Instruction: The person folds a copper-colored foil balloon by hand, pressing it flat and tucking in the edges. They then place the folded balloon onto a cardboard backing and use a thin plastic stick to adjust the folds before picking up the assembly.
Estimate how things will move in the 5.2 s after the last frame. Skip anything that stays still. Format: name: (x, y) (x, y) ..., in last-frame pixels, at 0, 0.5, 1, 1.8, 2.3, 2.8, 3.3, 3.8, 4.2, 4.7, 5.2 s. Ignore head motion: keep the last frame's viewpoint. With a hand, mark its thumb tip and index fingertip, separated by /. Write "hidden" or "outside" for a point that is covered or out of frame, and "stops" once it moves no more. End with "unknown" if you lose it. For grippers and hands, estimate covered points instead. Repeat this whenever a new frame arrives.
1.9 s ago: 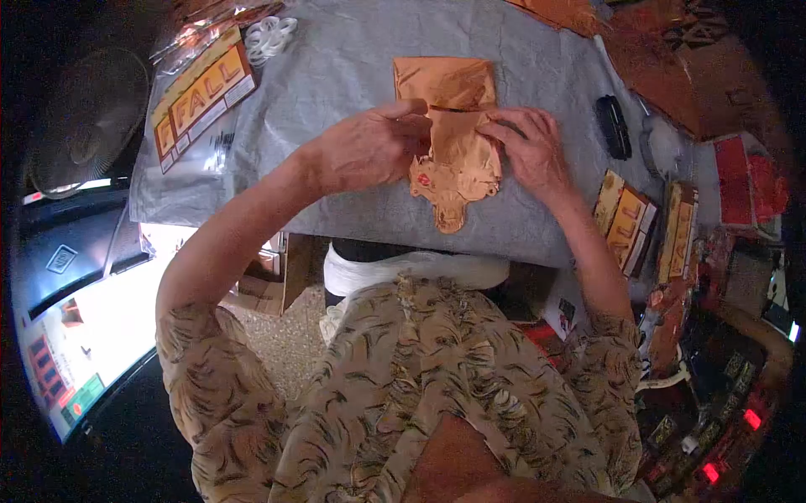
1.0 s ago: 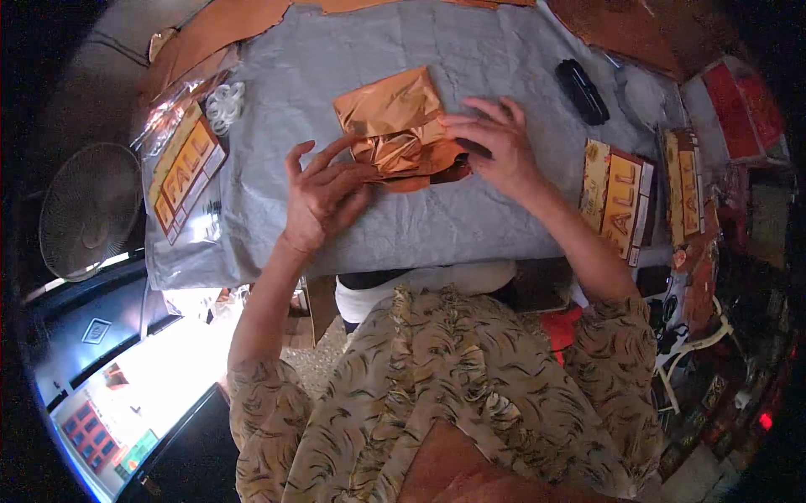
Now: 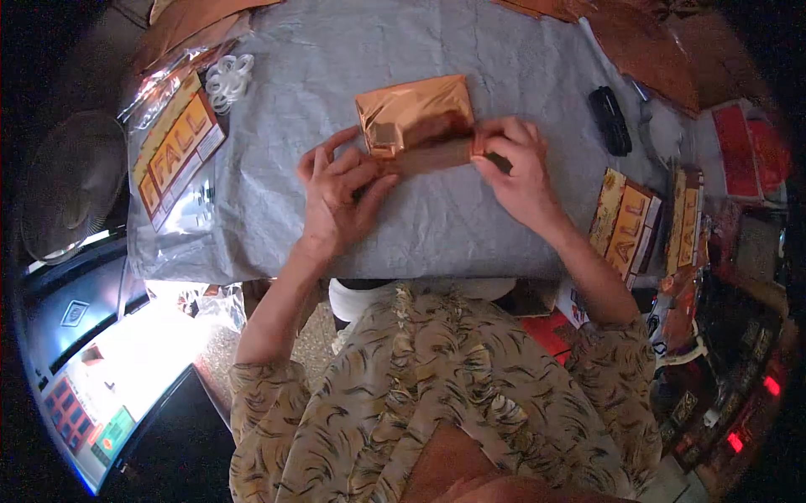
copper foil balloon: (418, 126) (416, 128) (416, 132) (408, 139) (398, 143) (391, 143) (389, 142) (392, 144) (398, 142) (404, 142) (410, 139)
left hand: (389, 183)/(387, 170) (385, 176)/(382, 166) (388, 177)/(382, 167) (386, 181)/(374, 171) (382, 197)/(360, 186) (381, 206)/(351, 195) (375, 198)/(363, 190) (357, 169)/(330, 142) (352, 125)/(327, 99) (379, 151)/(362, 120) (393, 137)/(391, 107)
right hand: (480, 162)/(483, 152) (469, 168)/(480, 157) (473, 163)/(484, 159) (440, 203)/(437, 156) (421, 206)/(413, 144) (420, 208)/(406, 149) (421, 204)/(407, 146) (424, 203)/(405, 151) stops

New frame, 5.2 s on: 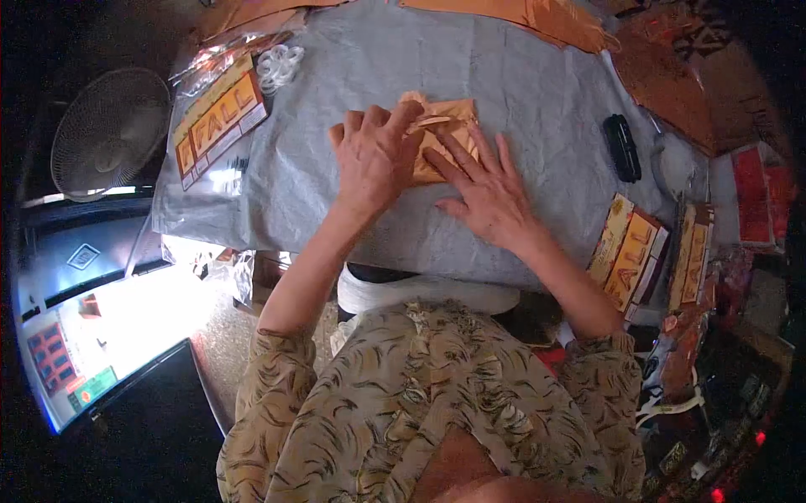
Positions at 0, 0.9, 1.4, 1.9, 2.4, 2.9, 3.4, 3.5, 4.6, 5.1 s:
left hand: (417, 136)/(418, 109) (430, 144)/(427, 129) (427, 140)/(424, 127) (414, 133)/(402, 113) (406, 130)/(394, 111) (417, 177)/(412, 131) (416, 175)/(409, 129) (416, 173)/(410, 128) (411, 172)/(406, 124) (388, 193)/(406, 159)
right hand: (442, 204)/(431, 152) (439, 203)/(430, 152) (442, 203)/(431, 153) (440, 204)/(428, 150) (427, 195)/(421, 138) (430, 188)/(424, 137) (448, 143)/(452, 100) (450, 141)/(455, 99) (423, 202)/(416, 163) (430, 197)/(422, 163)

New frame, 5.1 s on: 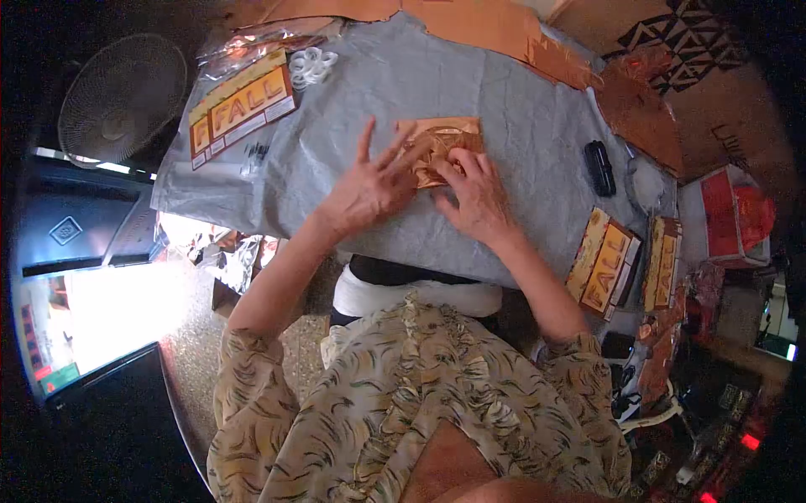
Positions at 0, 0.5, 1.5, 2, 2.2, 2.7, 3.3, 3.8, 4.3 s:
copper foil balloon: (440, 152) (409, 166) (447, 197) (461, 177) (483, 188) (621, 313) (629, 371) (639, 371) (600, 298)
printed cardboard backing card: (662, 263) (662, 263) (662, 263) (662, 263) (662, 263) (662, 263) (662, 263) (668, 267) (582, 189)
left hand: (406, 189)/(427, 160) (408, 193)/(424, 149) (437, 189)/(439, 190) (444, 173)/(452, 177) (468, 191)/(470, 183) (612, 207)/(605, 201) (641, 274)/(656, 271) (648, 265)/(650, 264) (558, 153)/(551, 157)
right hand: (441, 197)/(437, 166) (432, 191)/(430, 172) (499, 159)/(495, 155) (498, 183)/(490, 184) (522, 200)/(514, 203) (633, 329)/(629, 316) (631, 378)/(632, 366) (642, 382)/(643, 368) (614, 315)/(602, 292)

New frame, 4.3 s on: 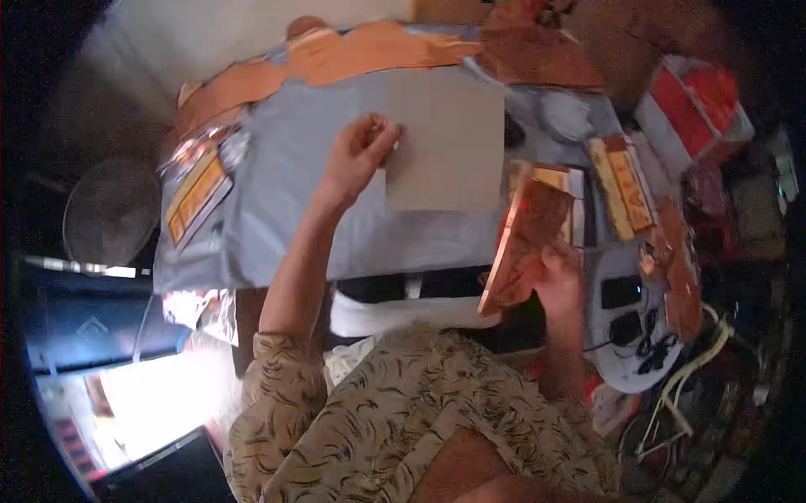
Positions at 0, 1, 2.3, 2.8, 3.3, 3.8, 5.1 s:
copper foil balloon: (525, 239) (369, 178) (380, 191) (350, 206) (347, 204) (351, 206) (348, 197)
printed cardboard backing card: (445, 145) (353, 202) stops
left hand: (393, 126)/(396, 134) (246, 141)/(238, 137) (312, 231)/(301, 201) (325, 228)/(320, 198) (355, 229)/(347, 182) (325, 246)/(302, 193) (338, 228)/(335, 174)
right hand: (547, 250)/(529, 232) (394, 188)/(390, 189) (409, 195)/(399, 195) (370, 200)/(372, 203) (366, 211)/(353, 180) (370, 219)/(352, 182) (369, 210)/(355, 172)

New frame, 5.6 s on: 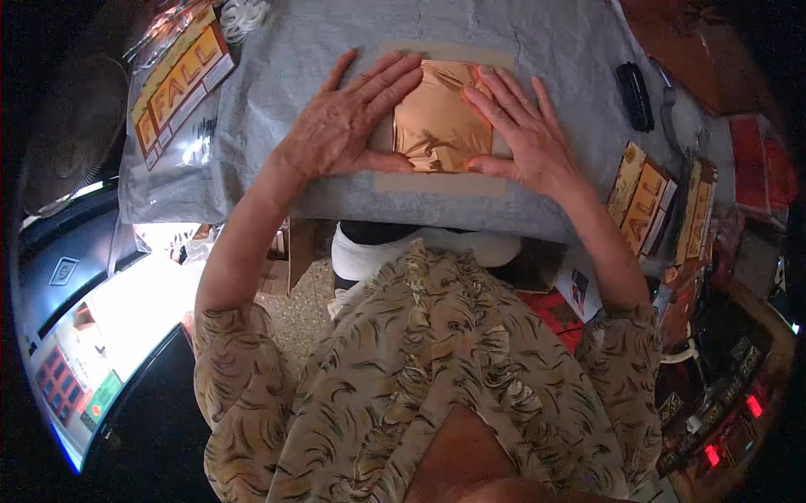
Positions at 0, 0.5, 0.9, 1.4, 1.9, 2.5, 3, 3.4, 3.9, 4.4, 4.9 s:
thin translucent plastic stick: hidden hidden hidden hidden hidden hidden (460, 211) (447, 199) (456, 213) (457, 200) (455, 199)
left hand: (410, 165)/(424, 69) (478, 155)/(505, 89) (478, 156)/(506, 88) (479, 158)/(500, 91) (482, 159)/(503, 91) (477, 147)/(504, 100) (477, 152)/(500, 98) (477, 148)/(499, 95) unknown
right hand: (472, 165)/(470, 88) (475, 160)/(476, 92) (494, 144)/(494, 94) (684, 117)/(687, 105) (685, 113)/(687, 105) (627, 143)/(623, 127) (471, 225)/(474, 216) (449, 210)/(453, 208) (461, 227)/(464, 225) (464, 219)/(467, 214) (460, 215)/(462, 210)

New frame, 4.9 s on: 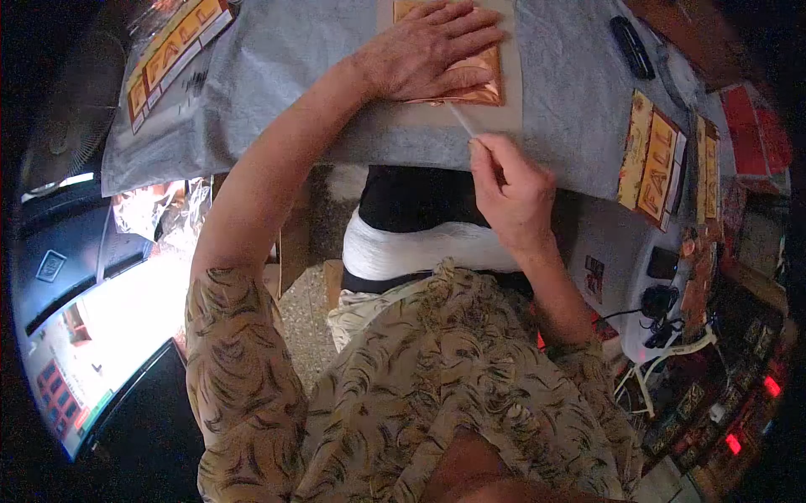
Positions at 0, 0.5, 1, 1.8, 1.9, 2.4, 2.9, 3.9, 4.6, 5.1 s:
thin translucent plastic stick: (467, 127) (468, 122) (468, 107) (459, 125) (456, 121) (466, 131) (472, 127) (471, 128) (472, 125) (474, 118)
right hand: (474, 146)/(477, 140) (473, 141)/(476, 137) (471, 119)/(476, 119) (467, 141)/(470, 141) (460, 139)/(464, 140) (476, 153)/(480, 153) (481, 149)/(484, 147) (478, 150)/(480, 146) (479, 145)/(481, 144) (480, 135)/(478, 139)

